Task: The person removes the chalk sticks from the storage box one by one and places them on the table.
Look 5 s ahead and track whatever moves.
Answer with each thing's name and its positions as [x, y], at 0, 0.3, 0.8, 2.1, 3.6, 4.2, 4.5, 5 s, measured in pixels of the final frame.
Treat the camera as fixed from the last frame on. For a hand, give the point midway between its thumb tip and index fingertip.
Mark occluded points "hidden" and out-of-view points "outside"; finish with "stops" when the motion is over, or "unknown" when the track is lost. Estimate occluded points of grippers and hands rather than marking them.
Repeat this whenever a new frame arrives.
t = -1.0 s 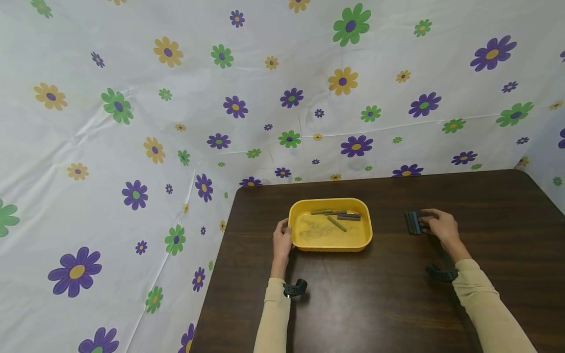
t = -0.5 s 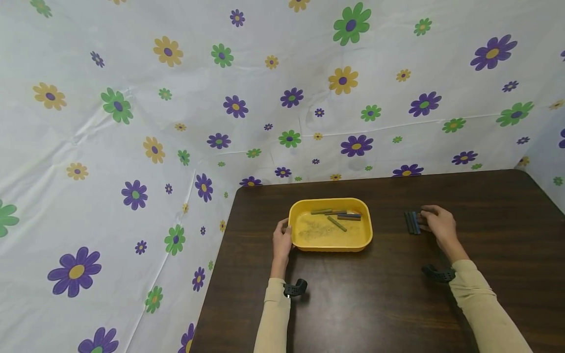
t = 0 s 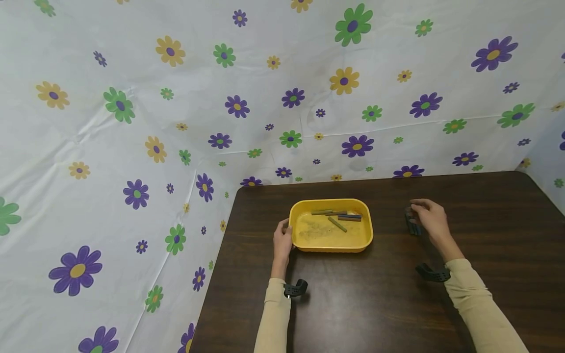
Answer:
right hand: [416, 203] [408, 199] [394, 195] [367, 206] [342, 221] [335, 224] stops

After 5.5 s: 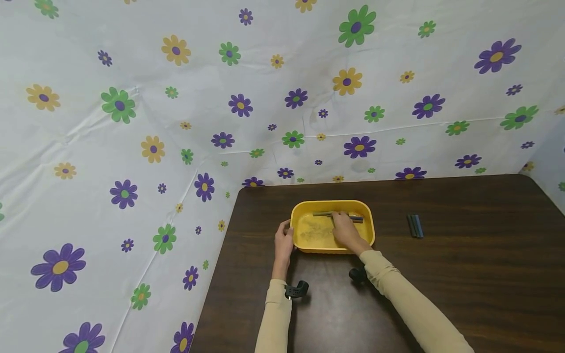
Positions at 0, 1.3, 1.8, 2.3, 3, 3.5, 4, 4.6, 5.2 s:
olive-yellow chalk stick: [334, 221] [338, 223] [344, 213] [356, 207] [380, 206] [395, 207] [411, 211] [424, 220] [423, 224]
right hand: [334, 222] [338, 217] [346, 208] [358, 202] [382, 200] [397, 201] [414, 206] [428, 216] [427, 220]

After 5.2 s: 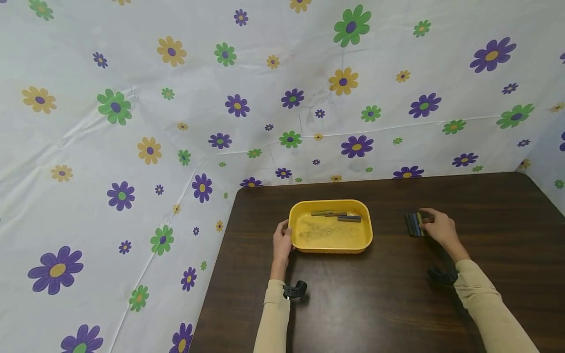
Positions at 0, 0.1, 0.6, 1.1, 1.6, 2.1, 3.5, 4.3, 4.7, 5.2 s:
right hand: [424, 219] [424, 219] [431, 215] [421, 207] [406, 202] [392, 204] [360, 210] [349, 217] [343, 219] [340, 219]

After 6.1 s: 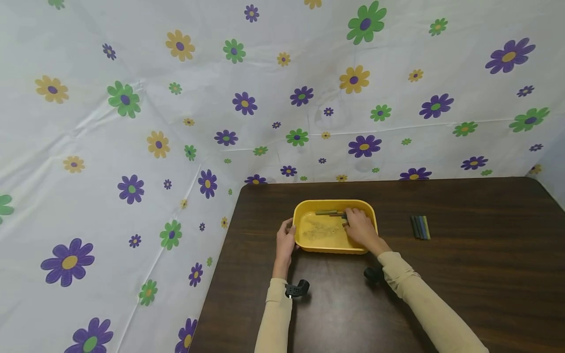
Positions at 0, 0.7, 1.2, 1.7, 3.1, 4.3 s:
brown chalk stick: [346, 220] [344, 222] [347, 225] [355, 218] [412, 211] [433, 225]
right hand: [346, 220] [342, 221] [342, 220] [353, 211] [412, 204] [439, 220]

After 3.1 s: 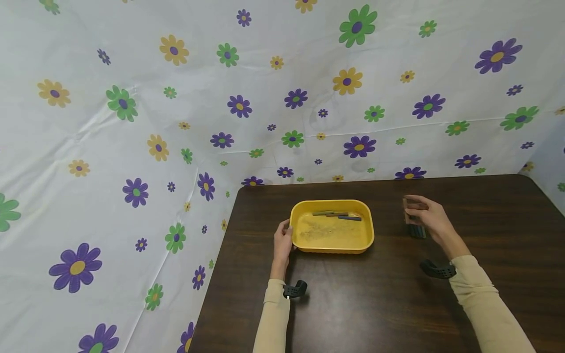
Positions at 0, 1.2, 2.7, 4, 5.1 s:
brown chalk stick: [406, 210] [428, 223] stops
right hand: [407, 203] [434, 218] [429, 206] [383, 199] [349, 213]

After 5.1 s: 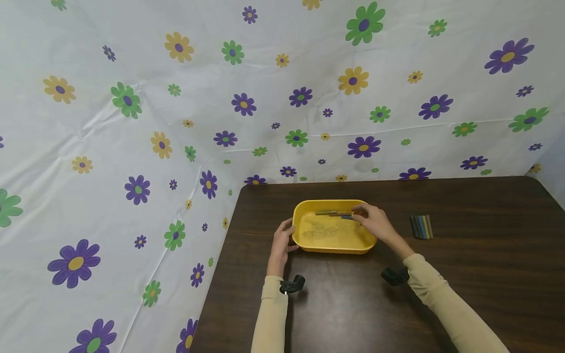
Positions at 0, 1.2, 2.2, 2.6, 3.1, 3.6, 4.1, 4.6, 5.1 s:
blue chalk stick: [349, 218] [342, 220] [342, 225] [351, 218] [365, 214] [393, 214] [415, 216] [430, 219] [438, 225]
right hand: [353, 214] [342, 221] [342, 224] [352, 213] [367, 208] [395, 209] [419, 211] [433, 214] [440, 218]

